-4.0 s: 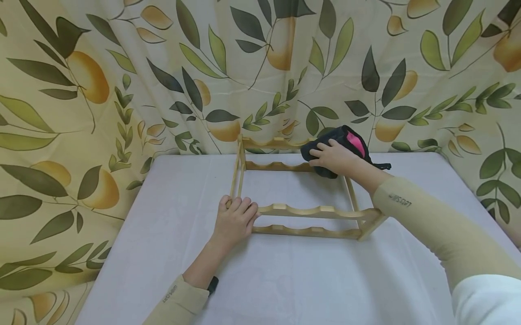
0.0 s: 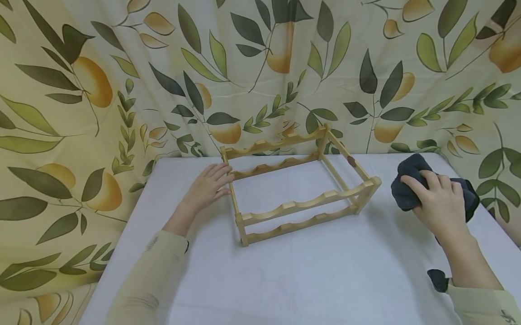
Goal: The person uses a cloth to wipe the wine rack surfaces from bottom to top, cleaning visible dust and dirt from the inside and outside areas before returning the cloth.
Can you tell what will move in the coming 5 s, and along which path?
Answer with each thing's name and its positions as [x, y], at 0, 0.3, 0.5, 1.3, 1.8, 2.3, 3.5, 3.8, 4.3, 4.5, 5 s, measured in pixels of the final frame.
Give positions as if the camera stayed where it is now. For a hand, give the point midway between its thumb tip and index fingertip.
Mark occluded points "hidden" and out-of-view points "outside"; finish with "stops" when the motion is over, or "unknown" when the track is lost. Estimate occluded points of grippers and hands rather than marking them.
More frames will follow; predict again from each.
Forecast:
wooden wine rack: [293, 185] [295, 186] [296, 188] [297, 195] [295, 199] [293, 200] [294, 202] [295, 203] [294, 203] [296, 203] [300, 202]
dark cloth with pink patch: [434, 187] [438, 188] [440, 188] [436, 188] [434, 187] [431, 187] [428, 187] [429, 187] [429, 187] [427, 187] [417, 183]
left hand: [242, 184] [244, 186] [247, 190] [257, 214] [267, 228] [278, 237] [292, 242] [271, 233] [259, 233] [264, 238] [275, 245]
right hand: [415, 190] [421, 191] [422, 190] [420, 191] [418, 189] [416, 189] [413, 189] [414, 190] [413, 190] [412, 189] [404, 185]

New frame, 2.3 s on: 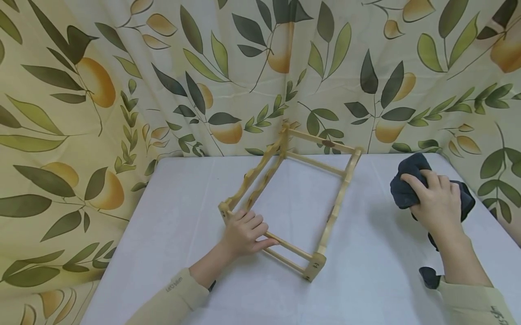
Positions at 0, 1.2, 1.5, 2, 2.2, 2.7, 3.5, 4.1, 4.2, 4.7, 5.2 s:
dark cloth with pink patch: [431, 187] [429, 187] [429, 187] [429, 187] [428, 187] [417, 182] [386, 143] [337, 119] [331, 119] [321, 129] [319, 133]
left hand: [278, 236] [292, 241] [271, 232] [259, 232] [264, 237] [275, 244] [280, 239] [288, 238] stops
right hand: [416, 189] [414, 189] [414, 189] [414, 189] [413, 188] [404, 184] [372, 146] [324, 126] [320, 128] [312, 137] [310, 142]

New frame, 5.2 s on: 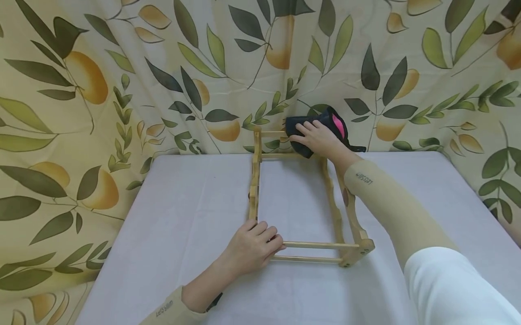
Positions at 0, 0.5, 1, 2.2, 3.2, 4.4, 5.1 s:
right hand: [309, 140] [310, 141] [311, 140] [307, 151] stops

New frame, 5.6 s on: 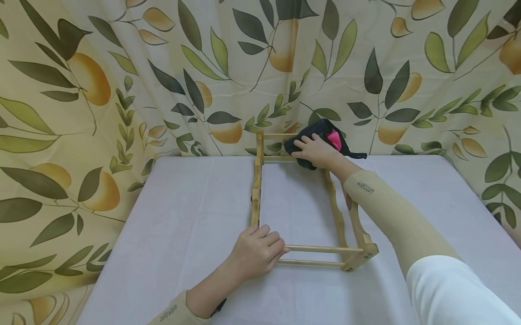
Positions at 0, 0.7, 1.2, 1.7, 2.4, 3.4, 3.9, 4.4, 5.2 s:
wooden wine rack: [303, 201] [303, 201] [303, 201] [300, 200] [300, 198] [300, 197] [299, 197] [292, 196] [286, 197]
dark cloth with pink patch: [316, 144] [319, 132] [345, 114] [376, 127] [398, 148] [420, 181] [426, 183] stops
left hand: [291, 247] [292, 247] [293, 247] [294, 246] [297, 248] [269, 243] [270, 248] [286, 255] [311, 257]
right hand: [310, 159] [312, 146] [331, 128] [360, 136] [379, 154] [400, 186] [405, 186] stops

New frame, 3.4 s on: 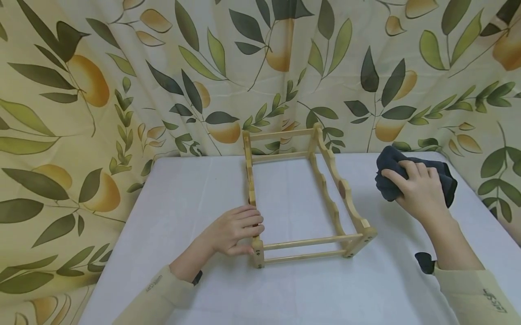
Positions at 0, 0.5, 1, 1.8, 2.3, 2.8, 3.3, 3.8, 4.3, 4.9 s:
wooden wine rack: [298, 195] [297, 195] [290, 194] [284, 195] [276, 194] [273, 192] [273, 193] [273, 193] [273, 193] [279, 190]
dark cloth with pink patch: [416, 177] [422, 179] [424, 179] [425, 179] [424, 180] [422, 182] [424, 183] [426, 183] [427, 183] [429, 187]
left hand: [268, 240] [269, 245] [285, 251] [309, 254] [326, 244] [332, 236] [309, 224] [237, 198] [228, 195] [236, 201]
right hand: [396, 182] [402, 183] [403, 183] [405, 183] [406, 183] [405, 184] [406, 185] [407, 186] [408, 187] [411, 190]

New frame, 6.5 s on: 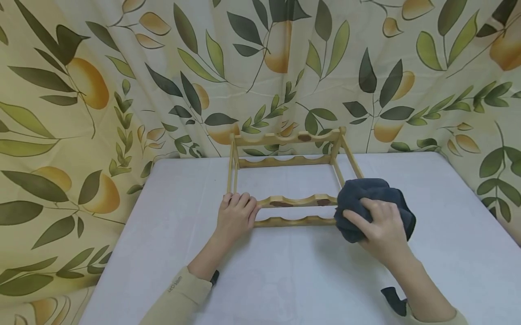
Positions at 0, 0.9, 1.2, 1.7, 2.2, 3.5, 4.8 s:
dark cloth with pink patch: [374, 209] [343, 207] [341, 207] [340, 207] [342, 209] [334, 226] [345, 226]
right hand: [357, 218] [327, 218] [324, 215] [321, 213] [324, 212] [317, 227] [328, 223]

